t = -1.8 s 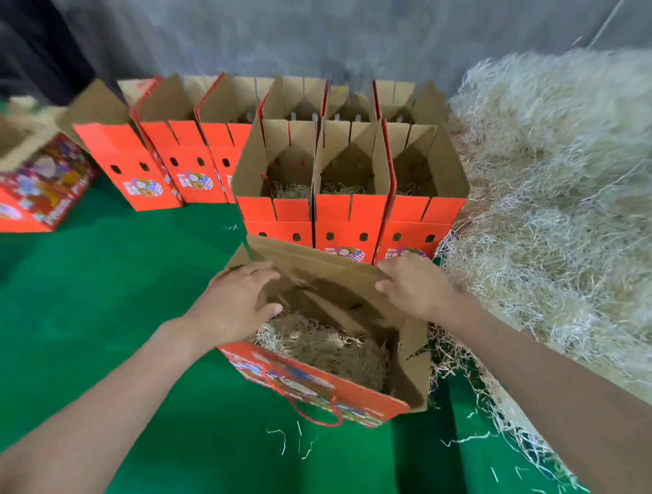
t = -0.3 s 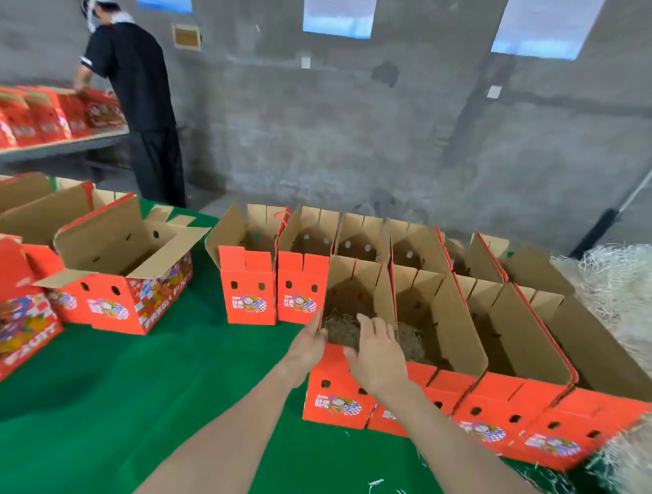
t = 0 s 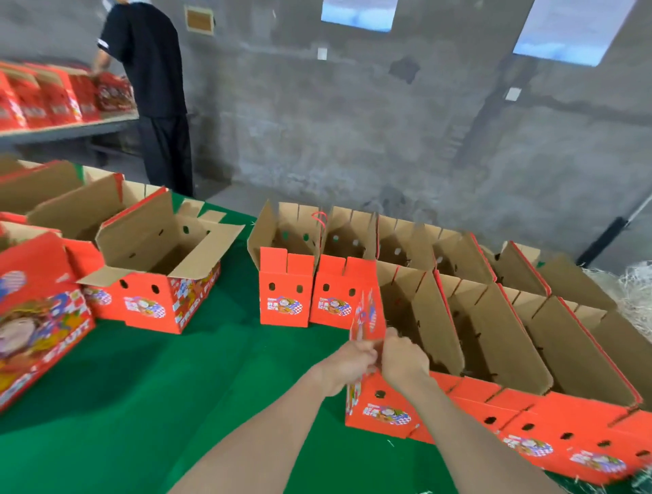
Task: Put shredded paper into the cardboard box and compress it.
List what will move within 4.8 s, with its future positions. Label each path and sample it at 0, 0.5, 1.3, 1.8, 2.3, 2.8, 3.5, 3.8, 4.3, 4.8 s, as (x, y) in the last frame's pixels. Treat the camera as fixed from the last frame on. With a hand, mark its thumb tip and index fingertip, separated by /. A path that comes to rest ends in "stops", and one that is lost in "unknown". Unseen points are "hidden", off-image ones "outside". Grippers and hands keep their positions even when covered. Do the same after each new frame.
red cardboard fruit box: (400, 351) (400, 335) stops
red cardboard fruit box: (163, 267) (163, 267) (176, 271) (212, 362) (252, 420) outside outside outside stops
left hand: (376, 353)/(389, 341) (101, 288)/(99, 271) (150, 276)/(161, 279) (155, 312)/(186, 302) (208, 372)/(219, 330) (381, 471)/(367, 426) outside outside outside outside
right hand: (386, 350)/(390, 339) (275, 330)/(277, 296) (238, 347)/(240, 322) (256, 363)/(267, 371) (357, 438)/(348, 431) outside outside outside outside outside

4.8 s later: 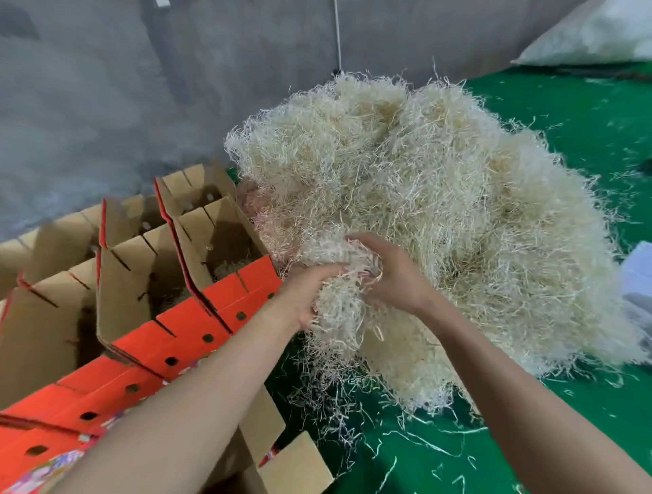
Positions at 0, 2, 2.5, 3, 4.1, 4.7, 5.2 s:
bunch of shredded paper: (339, 285) (294, 250) (298, 265) (302, 280) (30, 333) outside outside
left hand: (352, 265)/(334, 269) (296, 236)/(295, 234) unknown
right hand: (361, 285)/(346, 231) (331, 291)/(337, 193) (379, 315)/(373, 265) (354, 239)/(350, 222) (142, 329)/(121, 298) outside/(160, 470) outside/(155, 487)

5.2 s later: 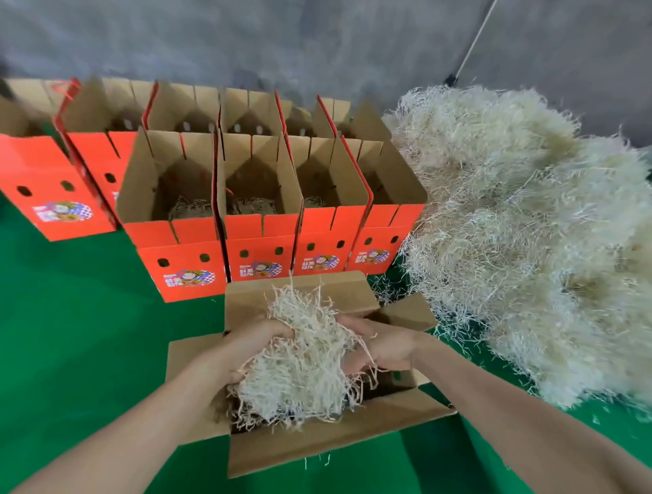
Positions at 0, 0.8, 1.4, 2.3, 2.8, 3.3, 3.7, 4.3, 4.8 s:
bunch of shredded paper: (301, 362) (307, 362) (313, 352) (324, 366) (328, 362) (323, 361) (323, 356) (307, 353) (313, 358)
left hand: (292, 334)/(279, 324) (286, 357)/(260, 325) (264, 333)/(224, 315) (308, 326)/(317, 328) (295, 345)/(298, 330) (267, 341)/(251, 318) (283, 348)/(252, 332) (277, 333)/(270, 333) (264, 363)/(243, 350)
right hand: (344, 375)/(330, 319) (361, 344)/(366, 316) (388, 351)/(369, 318) (328, 343)/(328, 319) (330, 342)/(326, 335) (362, 332)/(363, 314) (367, 315)/(370, 317) (324, 381)/(328, 342) (352, 365)/(354, 328)

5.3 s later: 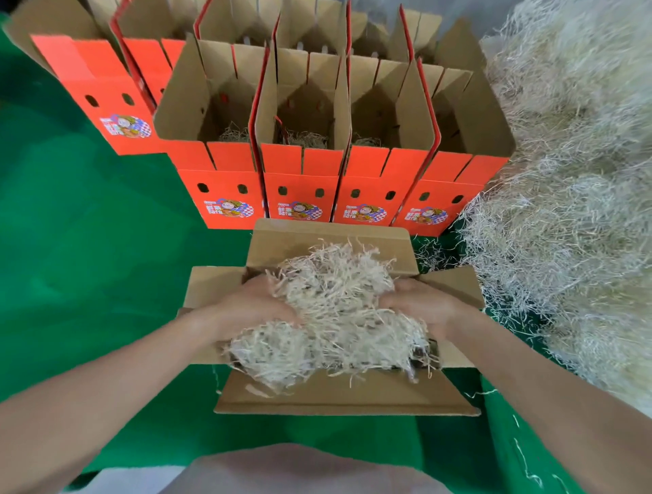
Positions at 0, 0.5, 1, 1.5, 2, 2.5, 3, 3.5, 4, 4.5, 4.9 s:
red cardboard fruit box: (334, 326) (334, 326) (334, 326) (334, 326) (334, 326) (334, 326) (334, 326) (311, 321) (278, 277) (238, 267) (108, 192)
bunch of shredded paper: (331, 316) (329, 328) (322, 343) (324, 350) (324, 349) (320, 347) (149, 138) stops
left hand: (306, 327)/(283, 285) (313, 325)/(286, 324) (284, 322)/(286, 336) (285, 324)/(291, 329) (279, 330)/(283, 333) (272, 332)/(276, 335) (295, 307)/(282, 312) (254, 306)/(262, 258) (201, 280)/(120, 269) (258, 295)/(231, 283) (45, 170)/(4, 139)
right hand: (363, 310)/(373, 289) (388, 316)/(379, 318) (367, 332)/(356, 335) (360, 339)/(342, 338) (357, 321)/(347, 320) (366, 336)/(357, 334) (358, 289)/(351, 287) (380, 274)/(385, 262) (329, 263)/(311, 232) (303, 243)/(277, 219) (171, 200)/(175, 193)

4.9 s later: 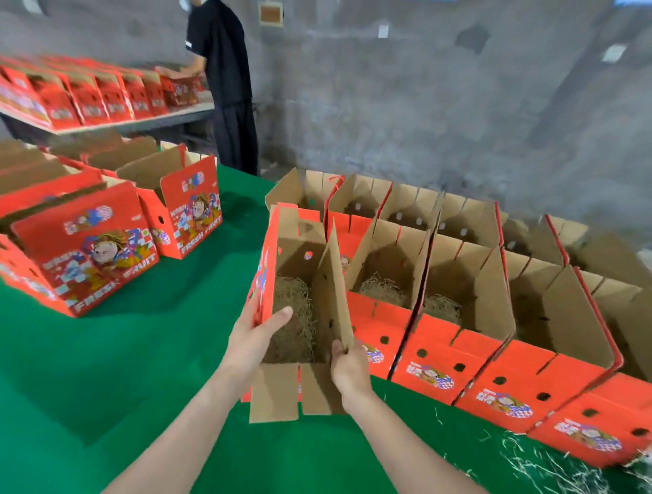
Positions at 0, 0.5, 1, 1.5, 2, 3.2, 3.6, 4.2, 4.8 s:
red cardboard fruit box: (297, 321) (314, 277) (329, 274) (331, 274) (318, 259) (318, 259) (318, 259) (318, 259) hidden
red cardboard fruit box: (81, 250) (81, 250) (81, 250) (81, 250) (84, 240) (260, 354) outside outside outside
left hand: (290, 309)/(273, 282) (270, 257)/(280, 262) (280, 272)/(293, 269) (214, 237)/(219, 236) (42, 230)/(40, 231) (162, 285)/(179, 268) (341, 417)/(298, 429) outside outside
right hand: (339, 342)/(339, 333) (314, 292)/(337, 282) (281, 312)/(299, 270) (262, 262)/(255, 250) (198, 272)/(196, 255) (327, 337)/(321, 333) (522, 449)/(512, 443) outside/(568, 485) outside

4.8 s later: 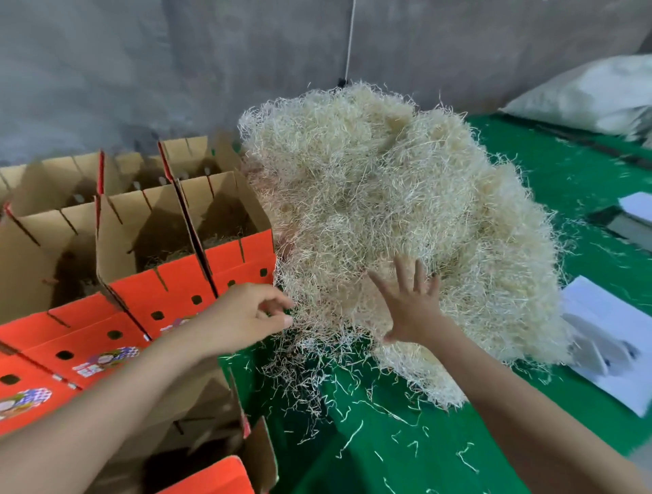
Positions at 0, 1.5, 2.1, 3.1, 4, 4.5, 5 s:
bunch of shredded paper: hidden (336, 241) (352, 220) (289, 198) (343, 271) (321, 199) (279, 155)
left hand: (293, 317)/(298, 304) (316, 228)/(292, 202) (309, 238)/(284, 206) (262, 179)/(279, 183) (346, 268)/(341, 261) (301, 200)/(292, 170) (250, 177)/(232, 157)
right hand: (382, 336)/(370, 264) (383, 260)/(384, 247) (409, 197)/(416, 187) (423, 299)/(411, 264) (373, 221)/(358, 227) (371, 282)/(361, 273) (428, 285)/(422, 291)

